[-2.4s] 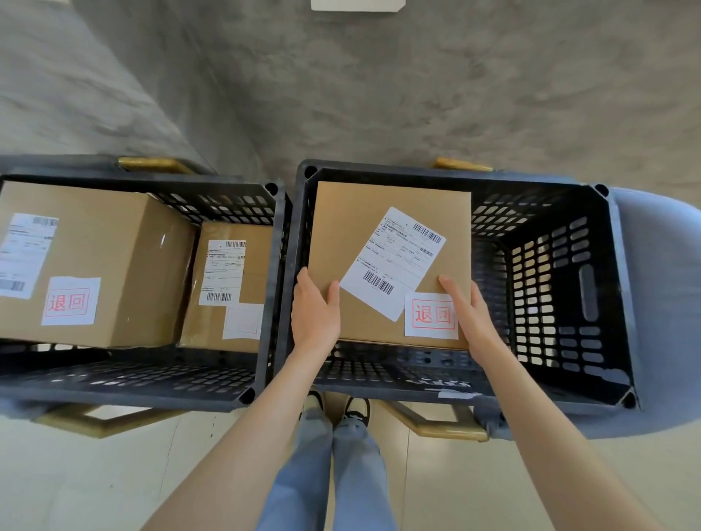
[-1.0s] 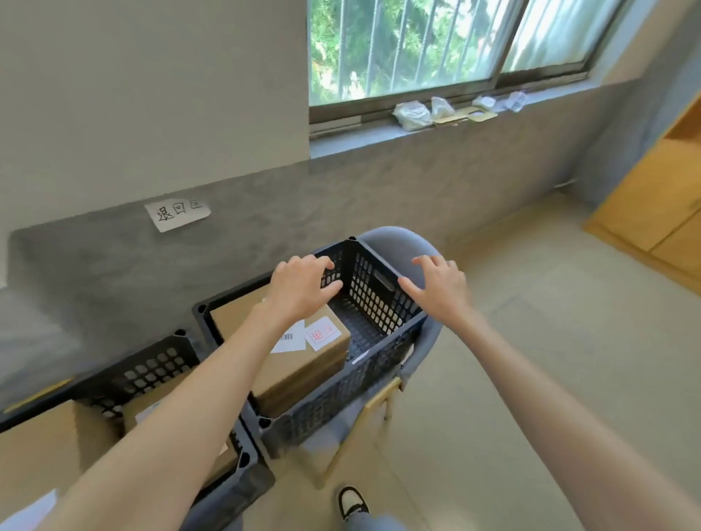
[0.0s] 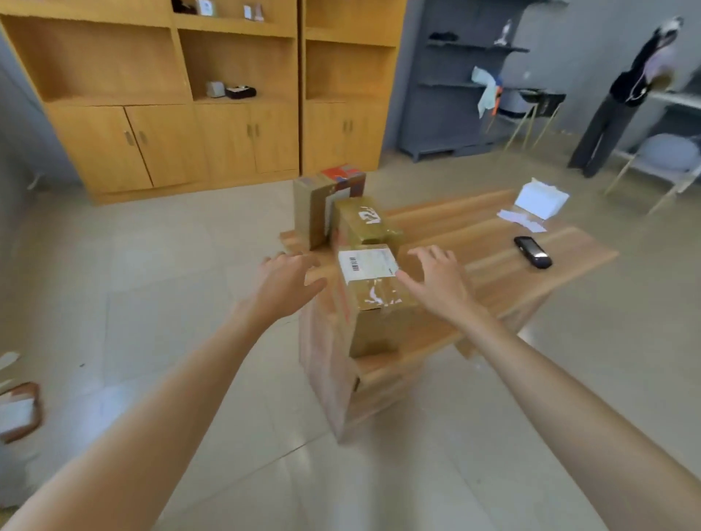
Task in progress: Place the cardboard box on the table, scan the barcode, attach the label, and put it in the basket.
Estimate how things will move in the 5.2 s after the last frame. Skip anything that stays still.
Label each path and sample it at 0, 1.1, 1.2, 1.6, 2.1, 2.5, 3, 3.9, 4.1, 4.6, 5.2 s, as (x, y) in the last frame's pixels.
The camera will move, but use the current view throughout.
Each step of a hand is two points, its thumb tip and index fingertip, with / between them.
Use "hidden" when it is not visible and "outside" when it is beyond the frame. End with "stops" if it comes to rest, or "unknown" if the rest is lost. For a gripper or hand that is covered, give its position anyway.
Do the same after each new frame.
small box wrapped in yellowish tape: (364, 224) (364, 224) (364, 224) (364, 224) (364, 224) (364, 224) (369, 231) (437, 207) (465, 220) (468, 232) (471, 232)
left hand: (326, 276)/(320, 260) (516, 237)/(505, 228) (520, 224)/(509, 215) (485, 203)/(473, 196) (411, 216)/(383, 209) (407, 222)/(367, 212) (401, 224)/(358, 212) (463, 192)/(422, 204) (483, 211)/(454, 220) (485, 221)/(456, 232) (489, 226)/(457, 234)
right hand: (399, 269)/(409, 251) (565, 250)/(569, 243) (567, 237)/(571, 229) (521, 210)/(521, 204) (441, 213)/(432, 207) (422, 225)/(413, 216) (400, 243)/(390, 236) (458, 200)/(458, 207) (484, 213)/(489, 212) (491, 229)/(489, 226) (519, 232)/(523, 230)

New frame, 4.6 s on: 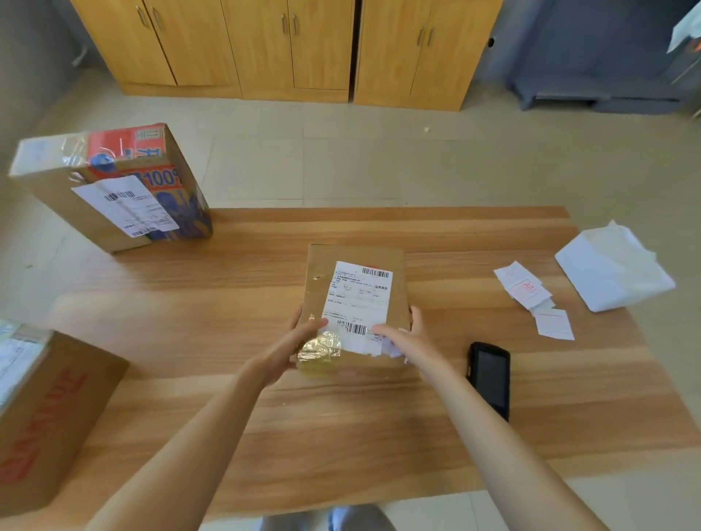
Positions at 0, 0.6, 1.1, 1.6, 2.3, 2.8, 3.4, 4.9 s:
small box wrapped in yellowish tape: (354, 307) (367, 303) (367, 303) (369, 300) (381, 294) (384, 291) (385, 291) (386, 283)
black handheld barcode scanner: (490, 378) (490, 378) (484, 384) (470, 333) (404, 403) (405, 424) (404, 423) (412, 412)
left hand: (333, 322)/(316, 305) (362, 325)/(330, 303) (370, 339)/(335, 312) (375, 359)/(330, 317) (385, 365)/(328, 317) (382, 358)/(331, 313) (389, 361)/(336, 309) (389, 350)/(336, 304)
right hand: (372, 329)/(400, 308) (459, 339)/(483, 332) (451, 393)/(485, 393) (457, 341)/(446, 333) (392, 441)/(401, 392) (392, 468)/(405, 407) (393, 473)/(402, 406) (398, 455)/(412, 396)

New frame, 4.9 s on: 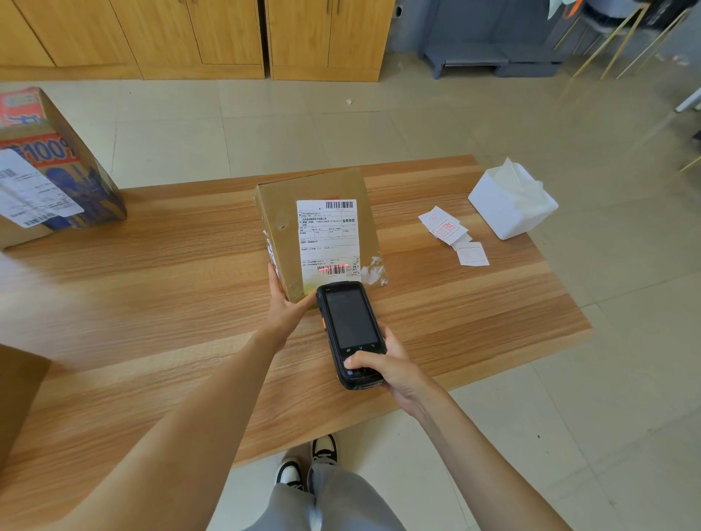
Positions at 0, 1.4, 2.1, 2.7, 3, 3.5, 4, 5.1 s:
small box wrapped in yellowish tape: (319, 234) (319, 227) (317, 220) (317, 222) stops
black handheld barcode scanner: (352, 334) (356, 323) (404, 305) (392, 308) (391, 310) (397, 314) stops
left hand: (327, 291)/(273, 261) (326, 284)/(275, 256) (319, 256)/(295, 251) (319, 248)/(296, 256) (319, 246)/(291, 260) (319, 229)/(277, 199) (410, 221)/(387, 200) (440, 247)/(421, 236)
right hand: (343, 370)/(353, 325) (346, 355)/(355, 318) (388, 322)/(412, 301) (380, 329)/(402, 302) (384, 337)/(401, 303) (394, 292)/(410, 264) (449, 250)/(454, 233) (465, 263)/(476, 244)

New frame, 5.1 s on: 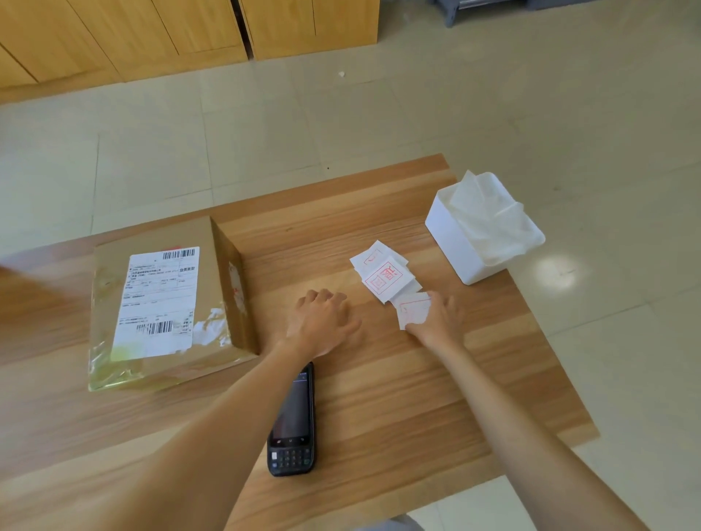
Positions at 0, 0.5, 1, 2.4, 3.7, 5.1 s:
white label with bold red return stamp: (387, 278) (387, 278) (387, 278) (374, 272) (290, 314) (274, 300)
small stack of white labels: (380, 268) (380, 268) (380, 268) (363, 266) (102, 509) hidden
left hand: (360, 317)/(344, 295) (359, 321)/(344, 305) (354, 323)/(339, 302) (355, 279)/(344, 249) (270, 329)/(271, 297) (275, 307)/(276, 306)
right hand: (408, 326)/(428, 295) (407, 331)/(427, 292) (400, 334)/(426, 302) (394, 257)/(391, 254) (280, 304)/(305, 275) (263, 313)/(271, 303)

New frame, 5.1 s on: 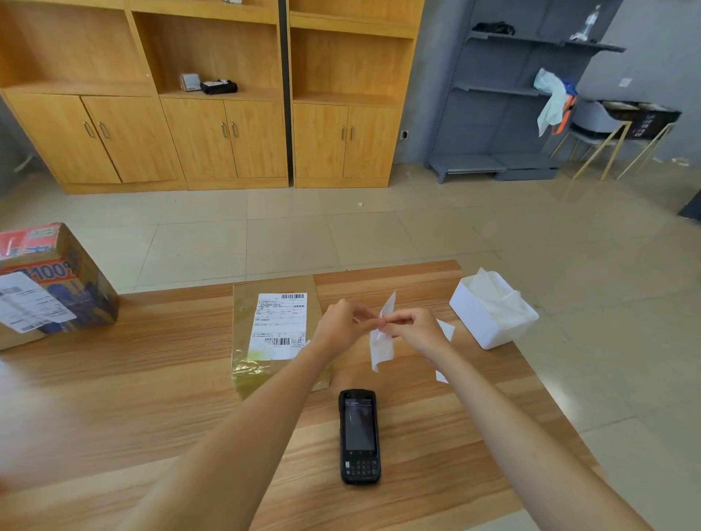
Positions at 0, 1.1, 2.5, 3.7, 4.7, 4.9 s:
white label with bold red return stamp: (386, 314) (375, 315) (379, 320) (358, 303) (411, 290) (427, 282)
translucent label backing paper: hidden hidden (388, 345) (391, 320) (456, 307) (474, 297)
left hand: (383, 320)/(380, 323) (374, 321)/(377, 324) (361, 313)/(361, 318) (334, 300)/(332, 306) (385, 290)/(387, 294) (400, 283)/(404, 286)
right hand: (376, 323)/(377, 320) (376, 324)/(374, 322) (397, 325)/(395, 324) (408, 319)/(407, 318) (477, 308)/(475, 309) (496, 299)/(495, 299)

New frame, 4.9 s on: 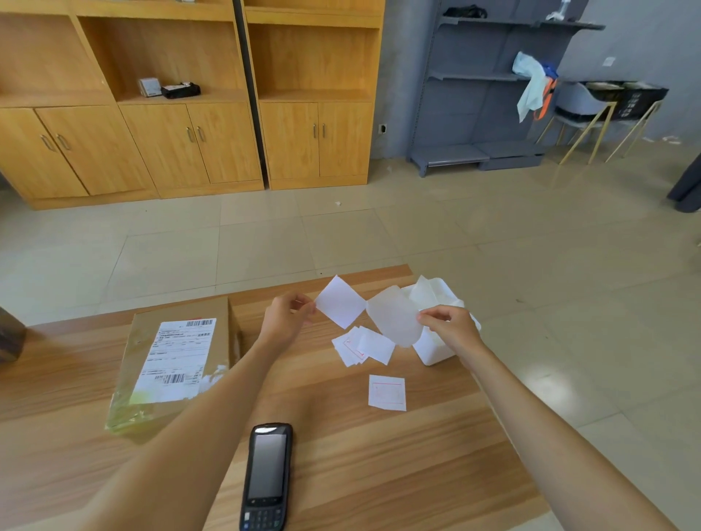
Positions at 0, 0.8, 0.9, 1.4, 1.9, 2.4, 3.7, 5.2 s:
white label with bold red return stamp: (341, 301) (386, 278) (387, 281) (385, 295) (393, 288) (313, 289) (210, 368) (214, 377)
translucent label backing paper: (394, 315) (459, 269) (449, 275) (442, 308) hidden hidden hidden hidden
left hand: (310, 304)/(313, 308) (374, 279)/(376, 274) (376, 284)/(378, 279) (376, 297)/(375, 289) (381, 295)/(378, 297) (291, 305)/(281, 309) (183, 371)/(184, 377) (189, 383)/(183, 386)
right hand: (418, 316)/(417, 316) (457, 282)/(458, 283) (453, 298)/(453, 297) (438, 317)/(437, 331) (385, 283)/(390, 289) (334, 288)/(335, 289) (227, 359)/(230, 363) (233, 367)/(238, 374)

